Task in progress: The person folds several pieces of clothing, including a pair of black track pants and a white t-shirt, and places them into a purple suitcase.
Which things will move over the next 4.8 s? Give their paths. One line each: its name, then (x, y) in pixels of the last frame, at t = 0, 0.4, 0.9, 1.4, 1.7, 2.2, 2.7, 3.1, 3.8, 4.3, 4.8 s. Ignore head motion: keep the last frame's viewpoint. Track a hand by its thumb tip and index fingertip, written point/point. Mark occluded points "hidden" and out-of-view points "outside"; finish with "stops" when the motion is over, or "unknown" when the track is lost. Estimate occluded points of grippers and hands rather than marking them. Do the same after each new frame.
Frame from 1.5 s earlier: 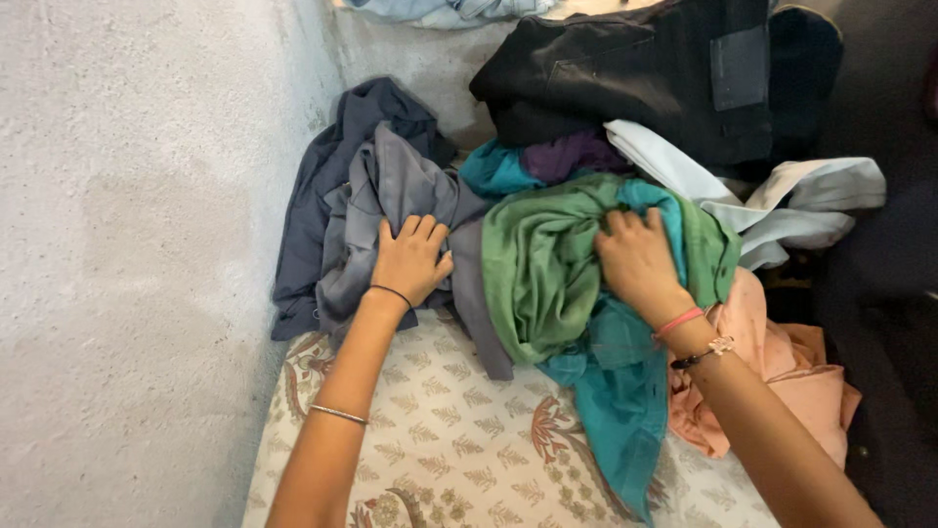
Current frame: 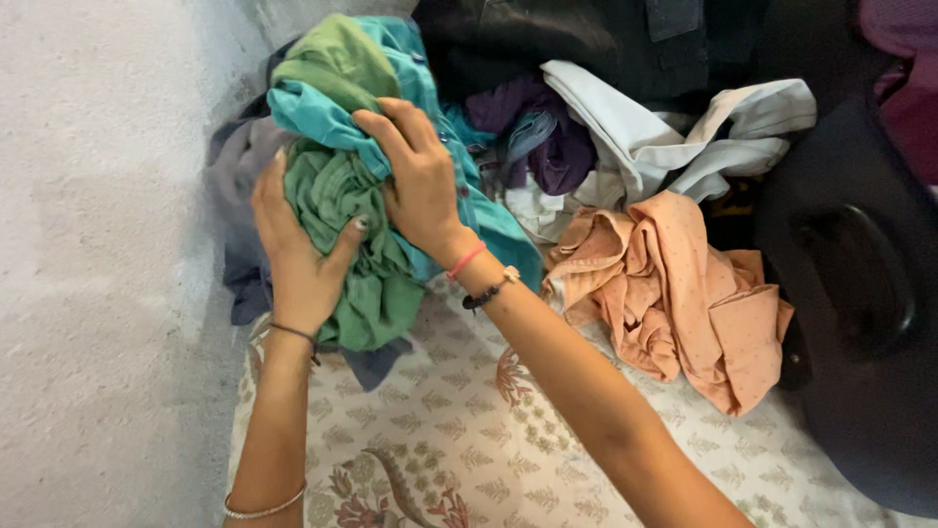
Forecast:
black track pants with yellow stripes: (737, 37) (737, 37) (737, 37) (737, 37) (737, 37) (737, 37) (715, 20) outside (540, 425) outside outside
black jeans: (572, 37) (572, 37) (572, 37) (538, 50) (507, 43) (476, 79) stops
bunch of green and teal shirts: (359, 183) (417, 202) stops
grey shirt: (249, 183) (288, 205) stops
left hand: (361, 221)/(279, 157) (429, 253)/(421, 189) (552, 202)/(551, 136) (587, 173)/(586, 60) (501, 128)/(508, 33) (526, 170)/(558, 101) (615, 149)/(604, 115) (646, 162)/(603, 28) (406, 342)/(391, 323) (398, 316)/(360, 294) (536, 436)/(477, 367)
right hand: (403, 177)/(366, 119) (453, 247)/(456, 198) (622, 116)/(645, 49) (606, 101)/(616, 103) (505, 117)/(516, 85) (627, 93)/(685, 27) (692, 89)/(689, 67) (679, 65)/(680, 29) (611, 290)/(597, 235) (655, 375)/(633, 347) (658, 426)/(677, 348)

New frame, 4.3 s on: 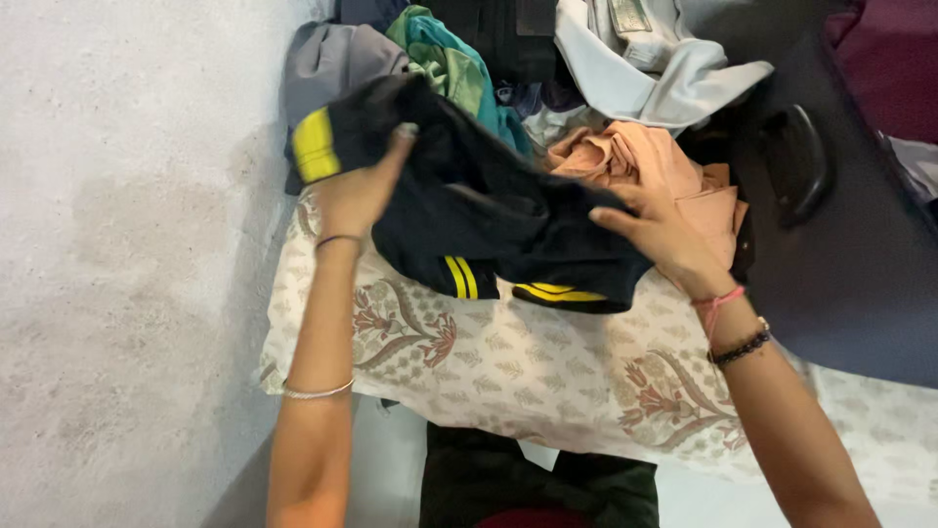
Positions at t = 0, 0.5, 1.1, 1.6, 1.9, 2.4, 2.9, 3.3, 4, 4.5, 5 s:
black track pants with yellow stripes: (476, 205) (538, 233) (504, 244) (494, 264) (510, 253) (481, 256) (491, 284) (420, 268) (394, 249) (451, 244) (443, 247)
left hand: (412, 136)/(387, 133) (500, 250)/(462, 184) (384, 196)/(379, 167) (353, 209)/(327, 200) (346, 243)/(328, 269) (344, 236)/(305, 225) (312, 269)/(272, 273) (342, 278)/(315, 248) (324, 249)/(310, 225) (292, 232)/(218, 228) (399, 239)/(395, 223)
right hand: (594, 218)/(584, 204) (600, 277)/(626, 227) (716, 292)/(693, 262) (629, 293)/(623, 242) (468, 295)/(452, 251) (481, 283)/(450, 253) (415, 242)/(410, 236) (386, 215)/(385, 200) (360, 161)/(357, 143) (340, 177)/(327, 150) (433, 170)/(432, 168)

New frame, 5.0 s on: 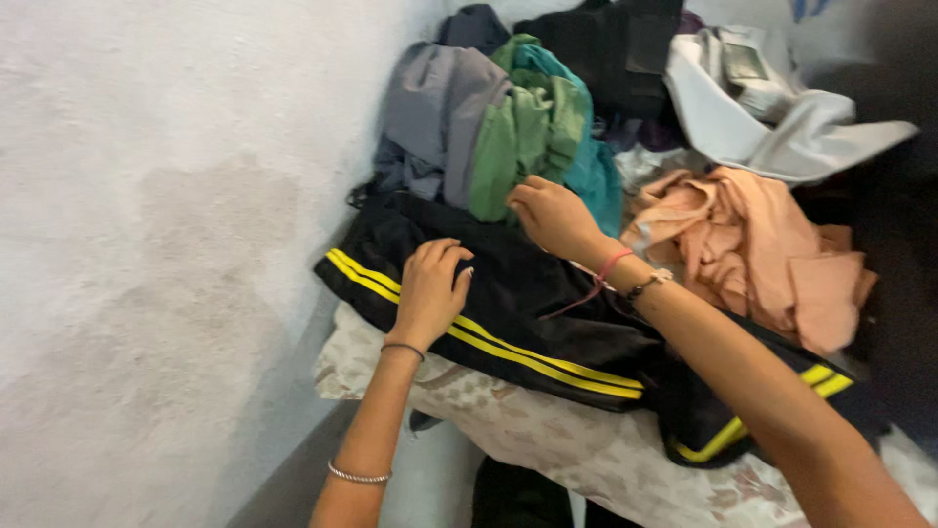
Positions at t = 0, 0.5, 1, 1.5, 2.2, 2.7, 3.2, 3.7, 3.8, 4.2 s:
black track pants with yellow stripes: (572, 323) (570, 327) (562, 333) (556, 323) (547, 324) (560, 335) (528, 335) (560, 353) stops
left hand: (468, 273)/(466, 255) (484, 279)/(470, 247) (483, 281)/(465, 251) (483, 282)/(466, 247) (485, 282)/(467, 247) (574, 291)/(575, 271) (709, 400)/(703, 371) (787, 397)/(770, 373) (801, 398)/(790, 378) (768, 387)/(759, 379)
right hand: (516, 209)/(513, 207) (579, 266)/(585, 257) (540, 306)/(543, 259) (551, 247)/(546, 239) (627, 310)/(621, 289) (710, 359)/(695, 328) (772, 397)/(756, 371) (827, 436)/(817, 407) (843, 445)/(834, 417) (846, 447)/(849, 423)

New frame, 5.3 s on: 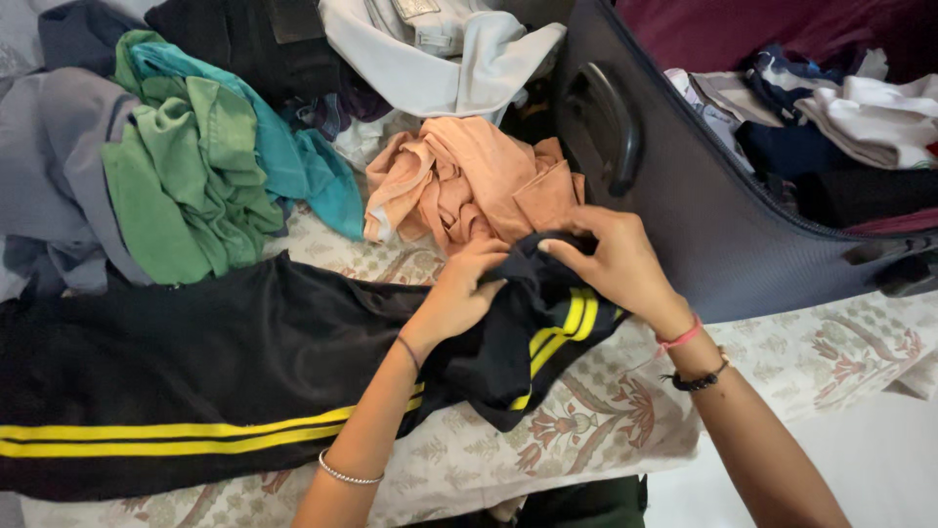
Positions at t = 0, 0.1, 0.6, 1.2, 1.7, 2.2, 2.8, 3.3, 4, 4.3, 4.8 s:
black track pants with yellow stripes: (300, 359) (299, 364) (297, 361) (322, 363) (493, 315) (476, 280) (507, 270) (466, 276) (275, 344) (238, 352) (246, 324)
left hand: (501, 286)/(513, 262) (484, 277)/(498, 250) (435, 254)/(447, 230) (477, 202)/(481, 193) outside (825, 43)/(789, 44) (819, 39)/(805, 17) (629, 188)/(628, 162) (392, 320)/(385, 251) (253, 360)/(175, 332) (102, 407)/outside
right hand: (544, 248)/(551, 228) (547, 263)/(553, 250) (546, 275)/(543, 238) (625, 215)/(626, 168) (800, 19)/(777, 15) (820, 90)/(794, 92) (838, 111)/(845, 27) (862, 80)/(848, 47) (355, 186)/(329, 158) (163, 297)/(137, 272) (28, 354)/(10, 334)

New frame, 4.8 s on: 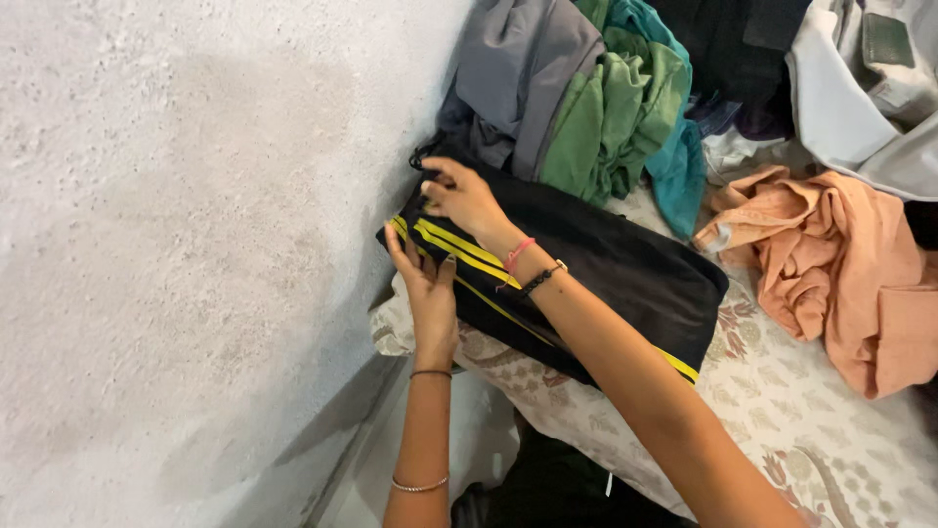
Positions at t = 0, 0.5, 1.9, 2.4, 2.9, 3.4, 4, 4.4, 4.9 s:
black track pants with yellow stripes: (564, 271) (551, 266) (574, 294) (575, 290) (671, 316) (569, 259) (545, 255) (528, 258) (522, 257)
left hand: (453, 260)/(390, 224) (595, 351)/(595, 310) (664, 457)/(682, 394) (689, 435)/(704, 391) (633, 313)/(636, 282) (493, 335)/(489, 281) (535, 328)/(506, 293) (589, 345)/(601, 323) (580, 334)/(576, 334)
right hand: (425, 187)/(420, 164) (711, 235)/(702, 223) (734, 281)/(720, 308) (699, 342)/(706, 316) (833, 330)/(828, 278) (491, 225)/(502, 180) (630, 274)/(628, 266) (626, 226)/(622, 215) (620, 211)/(613, 219)

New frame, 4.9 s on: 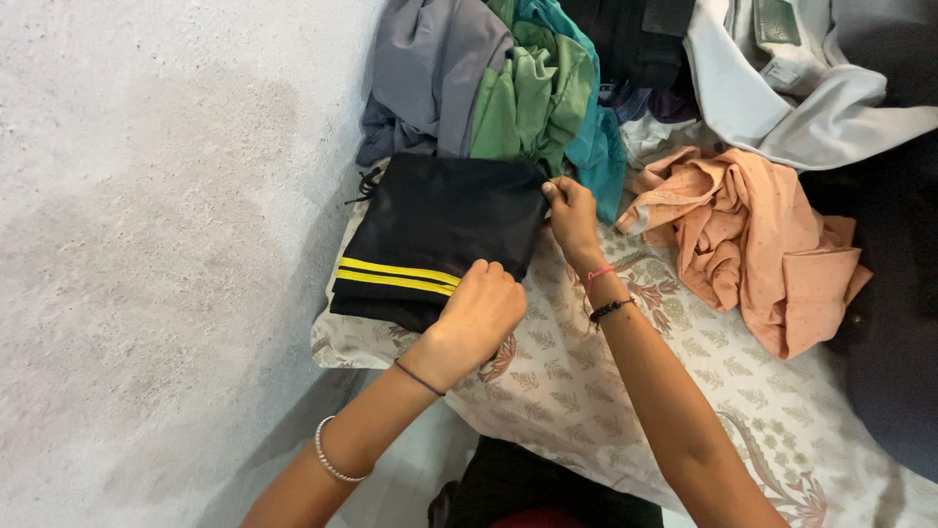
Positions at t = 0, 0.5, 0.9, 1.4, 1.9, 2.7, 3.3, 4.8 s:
black track pants with yellow stripes: (444, 238) (447, 231) (460, 235) (460, 244) (467, 256) outside outside outside
left hand: (504, 306)/(502, 307) (511, 335)/(510, 319) (420, 229)/(396, 219) (410, 214)/(376, 236) (412, 227)/(408, 250) (937, 62)/(910, 111) outside outside
right hand: (545, 183)/(541, 191) (556, 189)/(560, 183) (534, 272)/(531, 276) (529, 274)/(526, 274) (535, 280)/(537, 270) outside outside outside

